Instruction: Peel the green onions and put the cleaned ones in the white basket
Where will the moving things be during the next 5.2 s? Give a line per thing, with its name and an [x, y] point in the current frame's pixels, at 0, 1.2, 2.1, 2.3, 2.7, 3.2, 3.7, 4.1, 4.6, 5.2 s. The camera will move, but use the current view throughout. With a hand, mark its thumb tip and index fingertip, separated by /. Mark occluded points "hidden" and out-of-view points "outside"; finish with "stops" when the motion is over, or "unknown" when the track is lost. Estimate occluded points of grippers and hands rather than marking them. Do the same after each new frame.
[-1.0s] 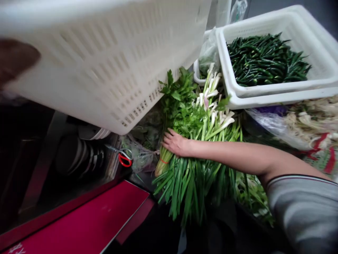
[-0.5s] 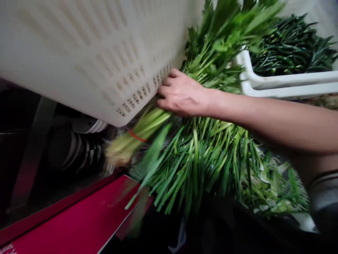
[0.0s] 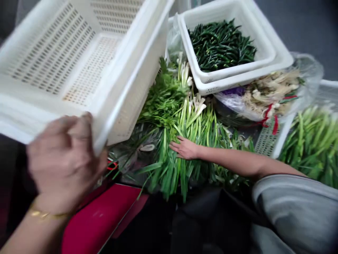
green onion: hidden [196, 236] hidden outside outside outside outside hidden hidden hidden
right hand: [176, 157]/[169, 146] outside unknown

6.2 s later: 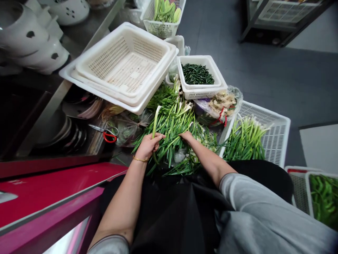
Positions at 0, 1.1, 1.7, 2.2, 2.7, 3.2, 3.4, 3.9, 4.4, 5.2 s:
green onion: [155, 128] [171, 164] [172, 164] [186, 171] [179, 175] [196, 170] [180, 150] hidden hidden hidden
green onion: hidden [195, 164] [191, 158] [206, 169] [192, 159] [202, 161] [186, 146] hidden hidden hidden
bunch of peeled green onions: hidden hidden hidden hidden hidden hidden hidden [149, 127] [176, 133] [175, 161]
green onion: hidden hidden hidden hidden hidden hidden hidden hidden [191, 130] [227, 158]
left hand: [164, 136]/[164, 138] [178, 182]/[177, 186] [177, 181]/[176, 185] [194, 191]/[193, 187] [186, 199]/[187, 196] [202, 178]/[199, 181] [186, 160]/[182, 166] [161, 133]/[164, 134] [187, 144]/[183, 138] [191, 176]/[188, 164]
right hand: [179, 136]/[182, 137] [250, 157]/[245, 155] [212, 163]/[208, 151] [213, 184]/[213, 179] [230, 139]/[232, 142] [203, 129]/[203, 133] [203, 123]/[206, 128] [170, 122]/[173, 124] [179, 152]/[181, 149] [235, 160]/[229, 161]

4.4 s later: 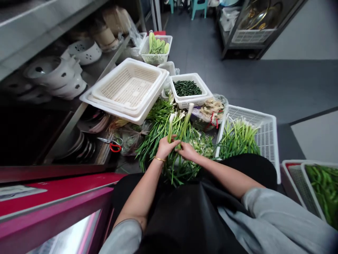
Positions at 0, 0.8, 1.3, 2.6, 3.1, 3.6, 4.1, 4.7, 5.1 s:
bunch of peeled green onions: [170, 133] [168, 150] [165, 157] [158, 159] [155, 145] [154, 133] [156, 139] [145, 133] [153, 135]
green onion: [183, 131] [206, 143] [189, 156] [180, 156] [167, 153] [161, 130] hidden hidden hidden
green onion: hidden hidden hidden hidden hidden hidden hidden [177, 120] [207, 114]
left hand: [179, 140]/[176, 137] [181, 159]/[180, 154] [175, 172]/[174, 173] [171, 170]/[177, 162] [168, 152]/[172, 154] [164, 139]/[168, 137] [163, 139]/[168, 142] [156, 134]/[162, 134] [163, 139]/[165, 139]
right hand: [176, 150]/[177, 149] [212, 144]/[209, 146] [260, 124]/[250, 129] [203, 142]/[210, 145] [156, 130]/[167, 129] [157, 123]/[162, 124] [165, 153]/[162, 152] [176, 120]/[175, 121] [214, 110]/[213, 111]

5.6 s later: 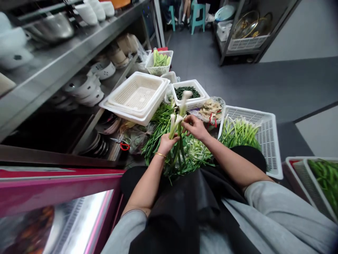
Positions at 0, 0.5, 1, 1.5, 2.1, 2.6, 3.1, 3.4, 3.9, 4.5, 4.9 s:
bunch of peeled green onions: [173, 131] [158, 135] [166, 124] [173, 121] [157, 127] [171, 129] [157, 133] [137, 121] [153, 125] stops
green onion: [181, 120] [229, 107] [202, 114] [191, 122] [175, 126] [190, 127] [171, 130] [135, 110] hidden hidden hidden
left hand: [182, 137]/[180, 136] [171, 141]/[172, 140] [178, 134]/[176, 133] [179, 134]/[176, 137] [168, 137]/[168, 141] [184, 140]/[185, 142] [165, 141]/[166, 140] [152, 128]/[151, 118] [160, 128]/[163, 130] [157, 127]/[160, 131] [157, 127]/[161, 127]
right hand: [180, 126]/[183, 123] [221, 115]/[215, 115] [204, 119]/[201, 119] [192, 129]/[187, 126] [190, 129]/[187, 122] [198, 125]/[196, 129] [204, 140]/[207, 139] [187, 117]/[188, 118] [157, 108]/[154, 115] [181, 114]/[185, 115] [174, 123]/[177, 123]

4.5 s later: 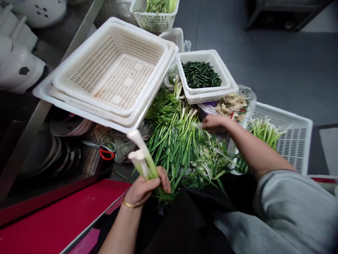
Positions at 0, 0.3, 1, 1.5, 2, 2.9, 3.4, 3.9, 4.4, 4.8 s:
bunch of peeled green onions: [147, 166] [145, 163] [215, 196] outside [193, 250] [143, 185] [147, 174] [149, 165] [176, 157] [191, 164]
thin green onion: hidden hidden [291, 212] [276, 161] [258, 176] hidden hidden hidden hidden hidden
green onion: hidden hidden hidden hidden hidden hidden hidden hidden [207, 137] [203, 152]
left hand: [161, 178]/[167, 183] [160, 172]/[168, 164] [234, 226]/[222, 198] outside outside/[209, 253] [156, 200]/[158, 189] [165, 183]/[163, 180] [168, 172]/[167, 169] [189, 171]/[185, 161] [207, 179]/[199, 171]
right hand: [195, 120]/[201, 121] [180, 125]/[183, 127] [290, 234]/[264, 202] [297, 158]/[292, 163] [297, 154]/[265, 157] [190, 121]/[190, 123] [196, 126]/[194, 125] [189, 129]/[189, 128] [199, 145]/[197, 136] [199, 155]/[204, 151]

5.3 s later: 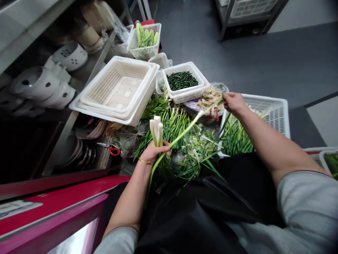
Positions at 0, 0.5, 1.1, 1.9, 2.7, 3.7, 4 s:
bunch of peeled green onions: [158, 138] [152, 138] [155, 141] [132, 134] [165, 119] [159, 129] [165, 124]
green onion: [177, 139] [173, 133] [169, 136] [138, 134] hidden hidden hidden
green onion: hidden hidden hidden hidden [196, 104] [176, 120] [183, 114]
left hand: [170, 149]/[170, 148] [165, 147]/[167, 146] [168, 149]/[171, 144] [143, 139]/[143, 140] [177, 132]/[174, 129] [173, 140]/[169, 135] [181, 133]/[178, 128]

